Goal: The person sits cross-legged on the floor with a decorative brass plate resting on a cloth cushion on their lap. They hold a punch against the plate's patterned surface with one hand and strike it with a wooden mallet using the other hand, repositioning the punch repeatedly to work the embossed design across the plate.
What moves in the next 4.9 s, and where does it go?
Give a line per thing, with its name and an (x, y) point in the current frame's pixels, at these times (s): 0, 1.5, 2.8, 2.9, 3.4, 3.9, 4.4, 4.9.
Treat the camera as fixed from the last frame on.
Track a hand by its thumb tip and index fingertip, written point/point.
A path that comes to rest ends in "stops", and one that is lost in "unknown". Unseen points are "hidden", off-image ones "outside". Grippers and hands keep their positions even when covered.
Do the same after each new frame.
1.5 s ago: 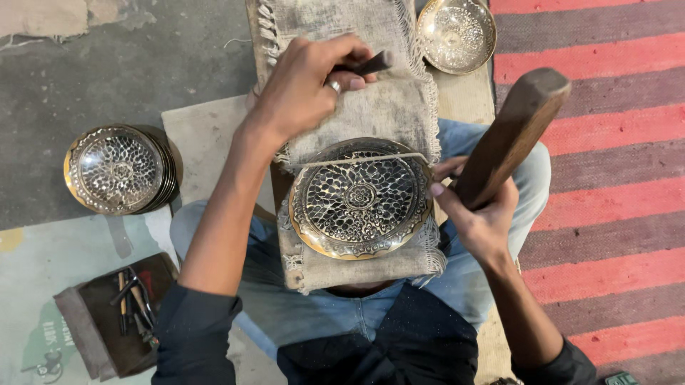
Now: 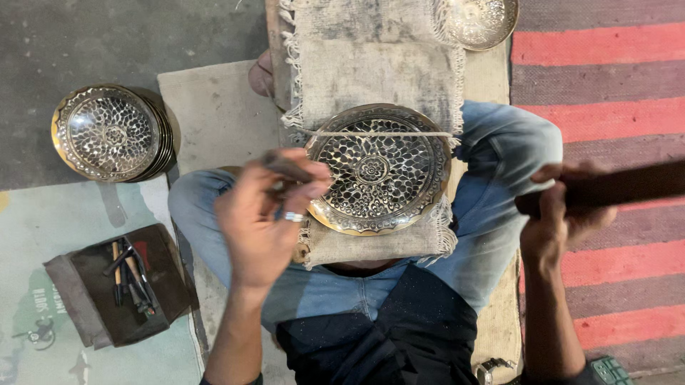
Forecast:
wooden mallet with red tape: (610, 189) (404, 139) (396, 132) (393, 157) (413, 121) (552, 59) (545, 73) (494, 142)
steel punch: (289, 171) (318, 199) (317, 196) (317, 204) (314, 193) (326, 182) (338, 178) (365, 174)
left hand: (317, 183)/(303, 156) (321, 208)/(323, 188) (320, 215)/(320, 187) (320, 216)/(319, 185) (322, 202)/(322, 180) (326, 203)/(326, 171) (343, 184)/(344, 164) (344, 186)/(360, 159)
right hand: (556, 175)/(565, 166) (488, 121)/(430, 79) (470, 128)/(443, 102) (472, 131)/(446, 105) (490, 129)/(469, 94) (471, 119)/(492, 72) (513, 150)/(548, 105) (512, 158)/(538, 114)

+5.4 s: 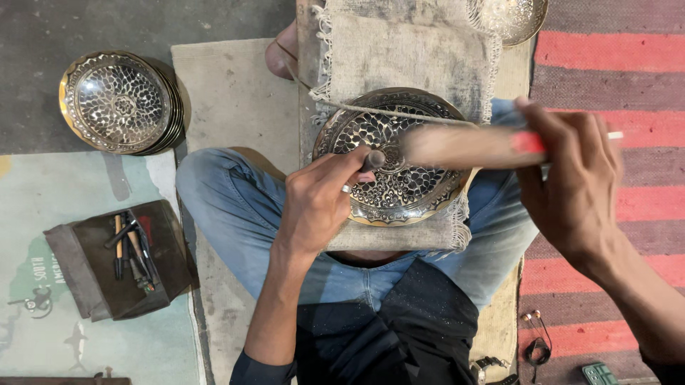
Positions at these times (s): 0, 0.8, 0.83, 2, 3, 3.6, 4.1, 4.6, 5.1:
wooden mallet with red tape: (482, 147) (466, 146) (499, 136) (469, 141) (585, 125) (509, 148) (479, 150) (456, 153) (550, 127)
steel punch: (370, 161) (371, 161) (372, 160) (362, 159) (379, 154) (382, 161) (381, 161) (379, 163) (386, 161)
left hand: (346, 173)/(366, 146) (349, 171)/(372, 147) (348, 172)/(370, 147) (348, 167)/(367, 145) (351, 168)/(378, 147) (361, 167)/(379, 147) stops
right hand: (524, 151)/(530, 106) (508, 156)/(514, 120) (506, 156)/(517, 119) (505, 165)/(517, 129) (507, 183)/(537, 150) (525, 162)/(538, 112) (502, 170)/(514, 133) (509, 162)/(519, 132) (502, 166)/(516, 131)

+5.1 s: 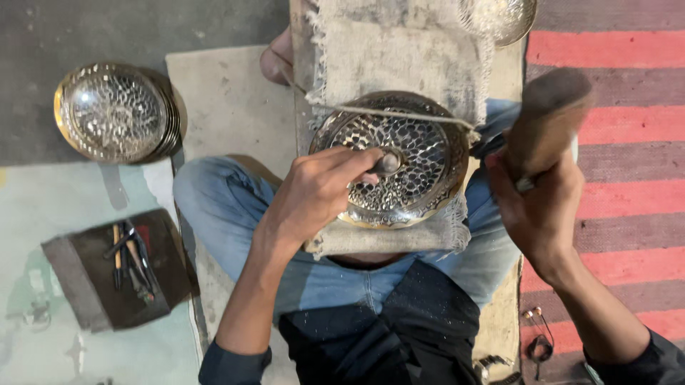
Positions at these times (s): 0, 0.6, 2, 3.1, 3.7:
wooden mallet with red tape: (544, 126) (515, 139) (545, 251) (478, 151) (493, 149)
steel punch: (383, 164) (384, 159) (394, 161) (395, 160) (401, 161)
left hand: (354, 171)/(377, 153) (359, 167)/(380, 149) (363, 161)/(396, 150) (366, 155)/(401, 149) (370, 155)/(405, 150)
right hand: (498, 165)/(510, 131) (493, 174)/(513, 144) (490, 221)/(505, 210) (522, 151)/(522, 141) (517, 155)/(518, 148)

